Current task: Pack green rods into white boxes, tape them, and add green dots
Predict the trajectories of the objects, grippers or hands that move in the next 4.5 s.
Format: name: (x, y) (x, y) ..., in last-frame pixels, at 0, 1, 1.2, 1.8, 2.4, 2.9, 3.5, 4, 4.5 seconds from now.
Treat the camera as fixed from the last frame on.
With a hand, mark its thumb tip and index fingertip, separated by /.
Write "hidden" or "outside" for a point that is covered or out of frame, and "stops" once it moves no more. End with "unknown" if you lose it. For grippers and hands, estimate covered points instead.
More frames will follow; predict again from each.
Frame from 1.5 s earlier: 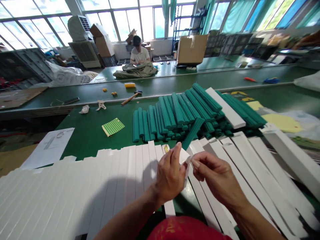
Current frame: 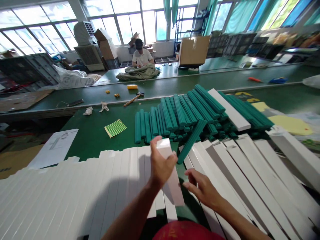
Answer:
long white box: (171, 175) (133, 186) (133, 185) (134, 181) stops
long white box: hidden hidden hidden (260, 183) (205, 174) (175, 167) (171, 152) (172, 170) (168, 164)
long white box: hidden hidden hidden (279, 181) (239, 171) (195, 153) (238, 158) (241, 160) (237, 186)
left hand: (170, 153)/(160, 139) (137, 153)/(137, 144) (142, 149)/(139, 142) (162, 157)/(165, 151) (173, 148)/(176, 152) unknown
right hand: (185, 182)/(186, 178) (203, 154)/(207, 152) (227, 167)/(237, 163) (232, 162)/(247, 155) (197, 185)/(191, 173) (178, 211)/(168, 204) (201, 171)/(193, 168) (198, 169)/(201, 151) (181, 196)/(179, 169)

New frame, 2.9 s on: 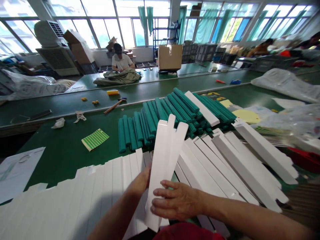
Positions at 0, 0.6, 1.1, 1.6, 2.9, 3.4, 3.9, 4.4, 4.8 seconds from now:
long white box: (159, 170) (155, 156) (157, 174) (153, 168) (170, 156) (169, 158) (168, 161) (166, 155) (164, 156)
long white box: (174, 153) (209, 154) (217, 153) (213, 175) stops
bundle of green rods: (174, 130) (174, 130) (174, 130) (174, 130) (227, 108) (221, 94) (168, 146) (168, 153) hidden
right hand: (165, 215)/(155, 212) (184, 169)/(177, 167) (182, 167)/(183, 150) (169, 198)/(164, 171) (243, 93)/(249, 99) (210, 99)/(218, 96) (167, 159)/(165, 141) (175, 148)/(165, 142) (170, 149)/(163, 143)

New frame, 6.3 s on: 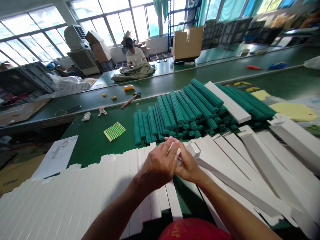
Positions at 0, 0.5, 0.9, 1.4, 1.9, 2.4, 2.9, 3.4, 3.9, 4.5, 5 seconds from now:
long white box: (177, 153) (173, 151) (169, 164) (166, 173) (166, 180) (165, 174) (163, 171) (177, 155) (176, 157) (178, 164) (147, 188)
left hand: (176, 157)/(179, 143) (177, 158)/(183, 145) (158, 168)/(165, 157) (156, 185)/(164, 174) (156, 192)/(164, 179) (156, 184)/(161, 170) (165, 165)/(163, 151) (181, 157)/(176, 143) (180, 159)/(176, 146) (187, 169)/(183, 151) (150, 146)/(143, 139)
right hand: (167, 164)/(170, 139) (170, 163)/(170, 140) (182, 148)/(181, 143) (170, 156)/(171, 158) (171, 151)/(172, 156) (171, 158)/(171, 162) (174, 155)/(178, 161) (187, 154)/(188, 158) (179, 153)/(189, 152) (180, 165)/(185, 155) (205, 172)/(209, 159)

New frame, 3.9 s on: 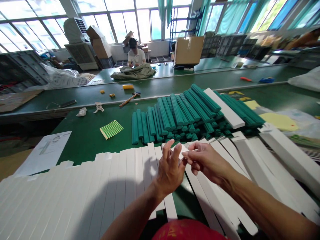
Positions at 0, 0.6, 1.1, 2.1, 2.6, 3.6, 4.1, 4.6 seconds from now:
long white box: (182, 155) (181, 162) (146, 186) (143, 183) stops
long white box: (238, 183) (238, 183) (238, 183) (187, 164) (154, 151) (172, 139) (188, 145) (197, 156)
left hand: (181, 158)/(180, 145) (187, 169)/(185, 151) (150, 146)/(143, 138) (220, 173)/(190, 136) (155, 139)/(149, 138) (184, 143)/(170, 136) (199, 149)/(179, 139) (210, 157)/(188, 143)
right hand: (182, 152)/(191, 152) (179, 165)/(184, 155) (201, 173)/(205, 161) unknown

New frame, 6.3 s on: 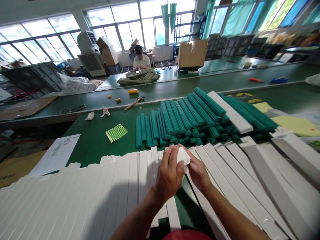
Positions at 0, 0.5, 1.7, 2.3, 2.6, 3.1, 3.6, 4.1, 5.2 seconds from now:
long white box: (183, 159) (177, 157) (164, 177) (168, 191) (166, 187) (176, 170) (185, 152) (186, 150) (172, 168)
left hand: (181, 163)/(180, 148) (177, 161)/(181, 149) (153, 190)/(159, 177) (156, 205)/(165, 192) (153, 199)/(160, 185) (175, 163)/(171, 147) (188, 144)/(183, 127) (188, 143)/(183, 126) (177, 142)/(165, 126)
right hand: (187, 163)/(179, 148) (171, 167)/(173, 148) (170, 154)/(170, 157) (172, 161)/(172, 165) (171, 163)/(171, 166) (185, 156)/(189, 161) (190, 144)/(193, 147) (186, 139)/(195, 139) (168, 166)/(176, 163)

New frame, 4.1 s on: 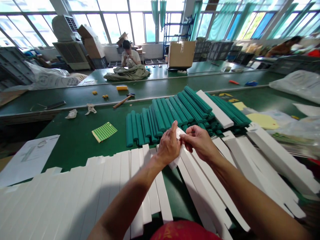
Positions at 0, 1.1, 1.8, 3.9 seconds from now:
long white box: (178, 145) (165, 164) (145, 187) (148, 182)
long white box: (200, 181) (200, 181) (202, 183) (182, 167)
left hand: (180, 139)/(177, 122) (170, 138)/(158, 123) (146, 156)/(142, 143) (186, 157)/(166, 143)
right hand: (179, 134)/(187, 134) (161, 162)/(168, 159) (184, 168)/(191, 160) (172, 169)/(171, 168)

